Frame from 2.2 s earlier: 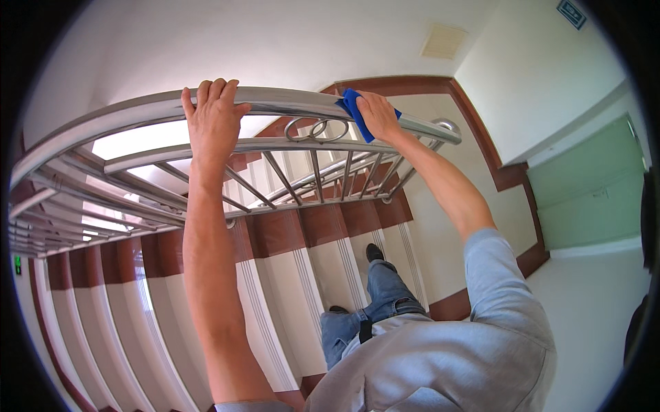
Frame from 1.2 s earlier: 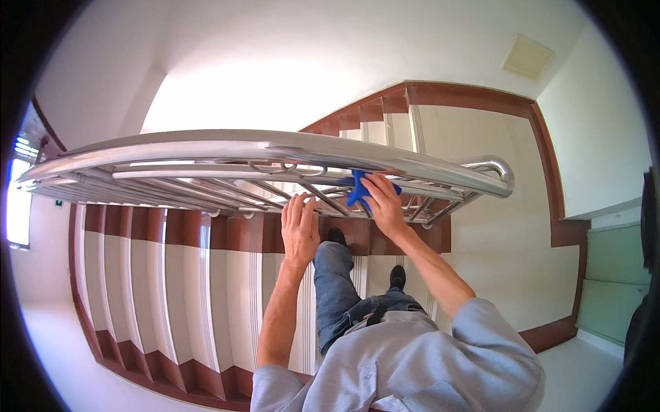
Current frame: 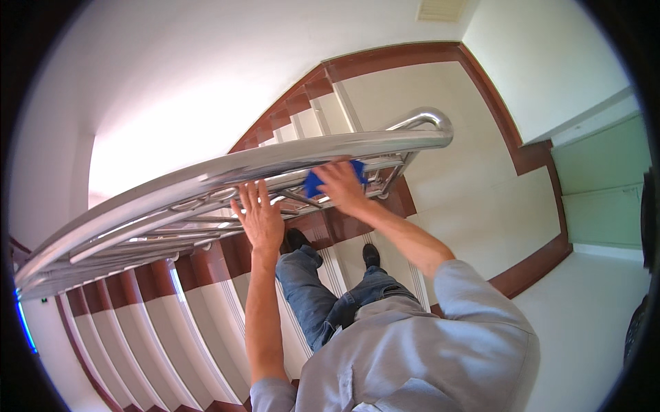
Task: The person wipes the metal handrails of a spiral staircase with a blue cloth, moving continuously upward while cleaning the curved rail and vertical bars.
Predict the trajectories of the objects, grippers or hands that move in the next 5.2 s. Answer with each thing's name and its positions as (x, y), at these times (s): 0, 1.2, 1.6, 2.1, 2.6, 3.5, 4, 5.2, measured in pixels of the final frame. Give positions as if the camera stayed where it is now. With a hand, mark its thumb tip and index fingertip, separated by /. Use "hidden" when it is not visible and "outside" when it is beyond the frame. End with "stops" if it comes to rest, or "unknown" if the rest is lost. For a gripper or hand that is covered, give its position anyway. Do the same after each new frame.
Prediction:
blue cleaning cloth: (333, 179) (313, 167) (229, 173) (328, 155) (423, 144) (410, 145) (369, 181) (268, 229)
left hand: (275, 205)/(260, 180) (238, 218)/(232, 203) (173, 197)/(166, 183) (228, 163)/(226, 149) (242, 165)/(240, 153) (256, 168)/(252, 146) (257, 168)/(252, 146) (265, 237)/(254, 228)
right hand: (322, 188)/(316, 168) (320, 184)/(313, 156) (203, 208)/(185, 177) (308, 175)/(305, 141) (412, 148)/(417, 127) (404, 142)/(408, 125) (374, 182)/(371, 169) (271, 225)/(261, 213)

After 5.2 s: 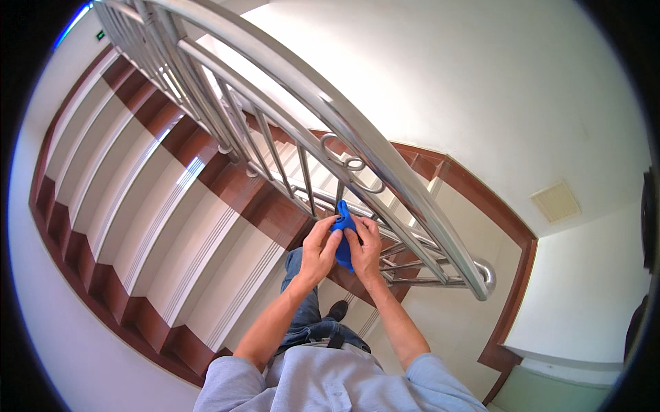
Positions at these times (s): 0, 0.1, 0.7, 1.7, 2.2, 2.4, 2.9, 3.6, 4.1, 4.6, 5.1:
blue cleaning cloth: (344, 231) (337, 228) (306, 150) (319, 169) (287, 165) (260, 130) (275, 145) (327, 119) (342, 124) (385, 182) (414, 231)
left hand: (339, 234)/(339, 219) (337, 232)/(336, 220) (309, 159)/(303, 151) (328, 175)/(318, 162) (282, 171)/(284, 167) (262, 137)/(259, 130) (279, 146)/(272, 135) (313, 138)/(342, 104) (338, 132)/(363, 107) (365, 193)/(407, 181) (402, 239)/(434, 234)
right hand: (347, 230)/(350, 215) (341, 229)/(342, 213) (349, 213)/(343, 203) (319, 174)/(312, 165) (319, 174)/(315, 166) (318, 174)/(315, 167) (313, 176)/(312, 168) (389, 247)/(392, 237) (458, 252)/(459, 243) (464, 262)/(465, 254) (471, 275)/(467, 270)

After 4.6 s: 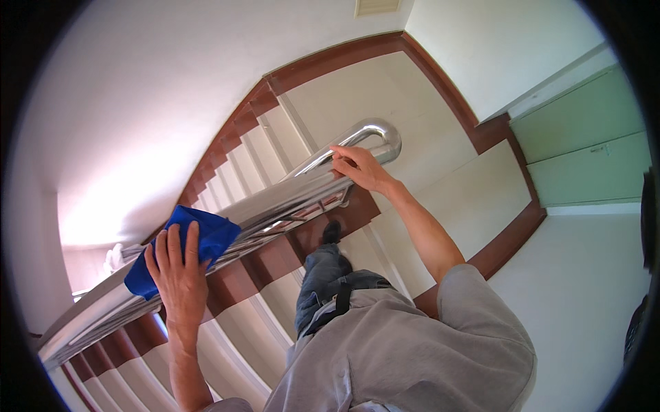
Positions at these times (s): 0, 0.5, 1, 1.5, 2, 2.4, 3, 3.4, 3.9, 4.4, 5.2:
blue cleaning cloth: (189, 245) (254, 223) (291, 192) (320, 178) (343, 176) (372, 170) (372, 149) (370, 150) (379, 158) (332, 193) (377, 168)
left hand: (196, 263)/(191, 226) (260, 237)/(268, 203) (296, 205)/(303, 170) (330, 186)/(334, 155) (359, 191)/(356, 157) (391, 175)/(378, 154) (377, 141)/(358, 142) (374, 141)/(357, 138) (385, 154)/(381, 168) (340, 191)/(327, 209) (383, 159)/(378, 179)
right hand: (334, 163)/(331, 150) (359, 155)/(355, 151) (374, 155)/(368, 139) (387, 144)/(374, 133) (380, 115)/(358, 129) (358, 101)/(348, 124) (344, 106)/(348, 128) (340, 107)/(346, 128) (378, 130)/(367, 140) (384, 149)/(367, 154) (405, 134)/(377, 151)

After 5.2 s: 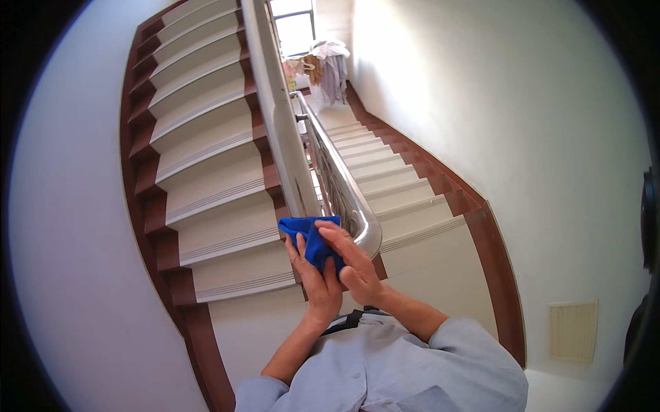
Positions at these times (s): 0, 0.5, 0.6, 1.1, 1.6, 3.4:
blue cleaning cloth: (313, 240) (296, 188) (297, 189) (324, 249) (285, 255) (334, 292)
left hand: (328, 257)/(297, 235) (294, 199)/(275, 177) (296, 201)/(275, 177) (334, 266)/(305, 245) (286, 258)/(286, 251) (325, 279)/(330, 275)
right hand: (342, 274)/(326, 227) (340, 266)/(337, 237) (342, 264)/(339, 234) (351, 265)/(347, 235) (352, 265)/(347, 240) (311, 284)/(309, 268)

